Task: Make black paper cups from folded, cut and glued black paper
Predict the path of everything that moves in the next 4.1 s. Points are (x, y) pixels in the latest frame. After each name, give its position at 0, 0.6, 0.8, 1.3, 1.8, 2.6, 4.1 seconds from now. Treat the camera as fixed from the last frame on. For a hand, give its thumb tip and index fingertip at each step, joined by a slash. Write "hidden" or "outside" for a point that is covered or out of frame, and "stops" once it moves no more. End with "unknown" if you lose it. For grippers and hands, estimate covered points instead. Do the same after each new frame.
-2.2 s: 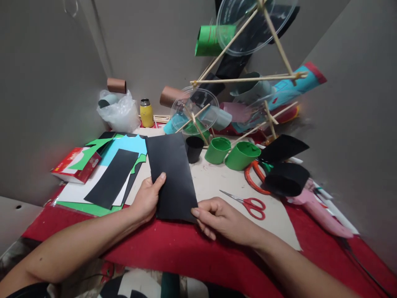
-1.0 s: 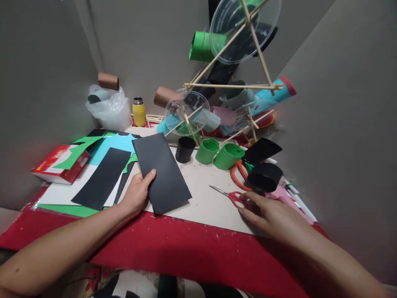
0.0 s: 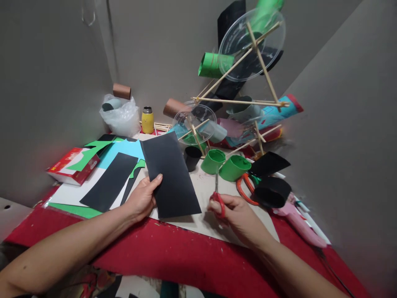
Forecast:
creased black paper sheet: (172, 175) (181, 176) (184, 178) (183, 182) (181, 181) (164, 162) (178, 198)
red-handled scissors: (216, 197) (209, 200) (212, 200) (211, 204) (210, 208) (215, 204) (235, 248)
left hand: (166, 175)/(170, 172) (172, 183)/(175, 175) (168, 180)/(162, 163) (167, 178)/(164, 175) (172, 188)/(173, 189) (162, 173)/(166, 170) (158, 227)/(161, 228)
right hand: (208, 204)/(216, 215) (198, 204)/(213, 219) (201, 204)/(216, 219) (202, 209)/(217, 224) (201, 214)/(216, 228) (221, 209)/(210, 223) (212, 253)/(207, 222)

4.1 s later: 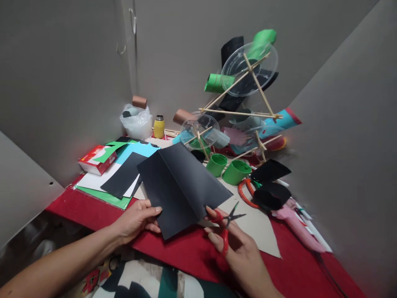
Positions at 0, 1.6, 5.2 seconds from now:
creased black paper sheet: (182, 187) (189, 212) (182, 189)
red-handled scissors: (226, 225) (235, 251) hidden
left hand: (164, 207)/(166, 210) (183, 184)/(179, 185) unknown
right hand: (207, 231)/(205, 210) (220, 258)/(212, 242) unknown

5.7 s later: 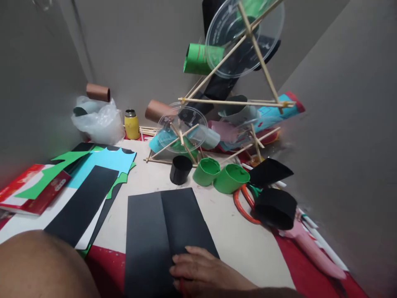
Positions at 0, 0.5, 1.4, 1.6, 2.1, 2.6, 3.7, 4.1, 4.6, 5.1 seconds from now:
creased black paper sheet: (167, 238) (167, 238) (171, 240) (171, 240) (174, 243) (177, 246) (175, 244) (177, 248) (180, 250) (168, 242)
red-handled scissors: (182, 286) outside outside outside outside outside outside outside outside outside
right hand: (185, 293)/(163, 271) outside/(177, 282) outside outside outside outside outside outside outside outside

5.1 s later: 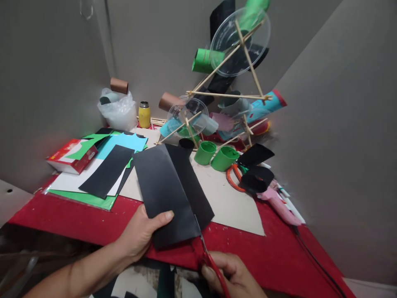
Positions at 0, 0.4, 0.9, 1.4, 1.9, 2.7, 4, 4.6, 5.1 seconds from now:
creased black paper sheet: (176, 192) (177, 191) (179, 194) (176, 195) (174, 197) (174, 202) (173, 199) (171, 191) (170, 186)
red-handled scissors: (205, 249) (206, 245) (205, 241) (207, 239) (204, 240) (217, 242) (211, 235) (204, 204) (199, 211)
left hand: (174, 212)/(175, 201) (175, 211)/(175, 199) (177, 213)/(176, 199) (178, 215)/(176, 202) (170, 193)/(170, 188) (171, 194)/(167, 187) (170, 192)/(167, 187) (169, 183)/(165, 181) (166, 179)/(164, 177)
right hand: (200, 265)/(216, 286) (201, 258)/(213, 279) (201, 254)/(214, 273) (204, 250)/(216, 277) (198, 248)/(219, 269) (218, 243)/(232, 285) (211, 234)/(221, 275) (206, 204)/(212, 233) (192, 218)/(200, 233)

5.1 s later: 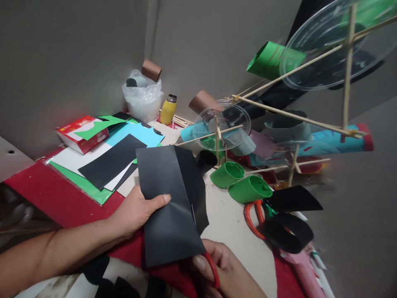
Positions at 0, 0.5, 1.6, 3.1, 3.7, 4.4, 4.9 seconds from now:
creased black paper sheet: (176, 203) (177, 205) (180, 208) (184, 218) (178, 225) (188, 215) (189, 216)
red-handled scissors: (203, 248) (206, 247) (206, 252) (207, 249) (200, 251) (204, 235) (206, 231)
left hand: (174, 194)/(171, 188) (175, 198)/(171, 192) (176, 203)/(172, 197) (176, 207)/(178, 197) (177, 175)/(171, 177) (184, 173)/(185, 175) (184, 173)/(186, 175)
right hand: (193, 256)/(196, 274) (203, 248)/(202, 280) (192, 251)/(198, 272) (193, 259)/(194, 274) (194, 256)/(198, 285) (199, 239)/(207, 268) (206, 235)/(204, 258)

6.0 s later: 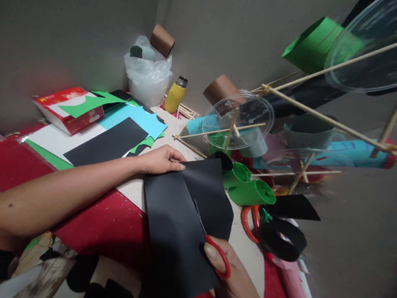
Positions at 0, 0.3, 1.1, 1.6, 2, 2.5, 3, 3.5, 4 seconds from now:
creased black paper sheet: (189, 220) (188, 222) (189, 225) (188, 227) (188, 228) (188, 229) (188, 231) stops
red-handled scissors: (207, 237) (206, 237) (206, 236) (206, 235) (206, 235) (205, 233) (203, 230) (203, 227) (207, 224)
left hand: (187, 171)/(189, 173) (187, 172)/(189, 174) (189, 177)/(193, 180) (191, 179)/(193, 184) (192, 181)/(193, 184) (193, 184)/(196, 188) (195, 186)/(198, 191) (195, 187)/(198, 192) (195, 182)/(183, 189)
right hand: (206, 243)/(201, 266) (206, 242)/(198, 255) (202, 242)/(198, 263) (201, 243)/(204, 267) (200, 243)/(202, 264) (198, 240)/(202, 262) (198, 237)/(204, 261) (197, 234)/(208, 257) (201, 230)/(204, 249)

